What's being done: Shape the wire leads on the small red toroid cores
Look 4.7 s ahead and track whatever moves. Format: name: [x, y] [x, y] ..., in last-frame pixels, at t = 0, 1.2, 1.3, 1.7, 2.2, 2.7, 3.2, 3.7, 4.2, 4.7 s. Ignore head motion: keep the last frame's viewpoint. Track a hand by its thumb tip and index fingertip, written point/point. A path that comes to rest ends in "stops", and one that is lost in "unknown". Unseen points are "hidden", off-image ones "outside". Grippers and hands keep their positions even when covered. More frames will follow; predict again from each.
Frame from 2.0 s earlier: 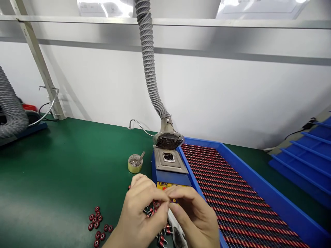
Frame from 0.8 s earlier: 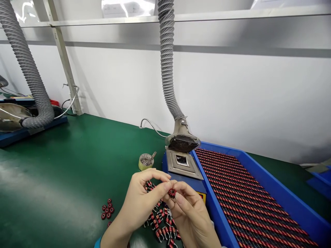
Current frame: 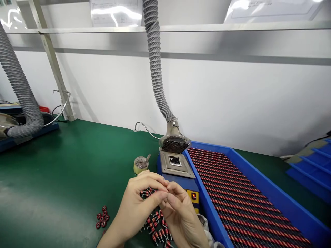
small red wire-wound toroid core: hidden [173, 188] [174, 189] [169, 189] [162, 196] [160, 196] [162, 195] stops
left hand: [168, 193]/[171, 196] [164, 199]/[174, 187] [168, 196]/[175, 191] [167, 190]/[172, 193] [153, 179]/[155, 184] [160, 180]/[163, 186] [162, 185]/[164, 187] [154, 181]/[156, 180] [160, 183]/[160, 179] [154, 183]/[157, 192]
right hand: [168, 193]/[169, 188] [177, 185]/[173, 180] [176, 187]/[173, 181] [173, 188]/[172, 182] [165, 192]/[165, 190] [163, 194]/[169, 198] [165, 192]/[171, 198] [167, 193]/[171, 198] stops

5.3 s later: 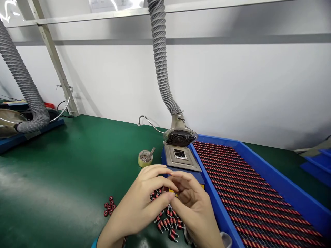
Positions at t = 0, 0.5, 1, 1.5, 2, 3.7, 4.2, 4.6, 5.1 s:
small red wire-wound toroid core: hidden hidden [172, 189] [170, 190] [172, 190] [104, 175] stops
left hand: [172, 194]/[179, 193] [169, 188]/[173, 194] [161, 177]/[166, 174] [165, 177]/[164, 177] [175, 201]/[180, 187] [110, 204]/[114, 195] [131, 177]/[133, 168] [206, 211]/[200, 201] [204, 208]/[191, 202]
right hand: [166, 190]/[170, 176] [165, 190]/[169, 181] [175, 191]/[175, 185] [172, 190]/[173, 186] [176, 186]/[180, 193] unknown

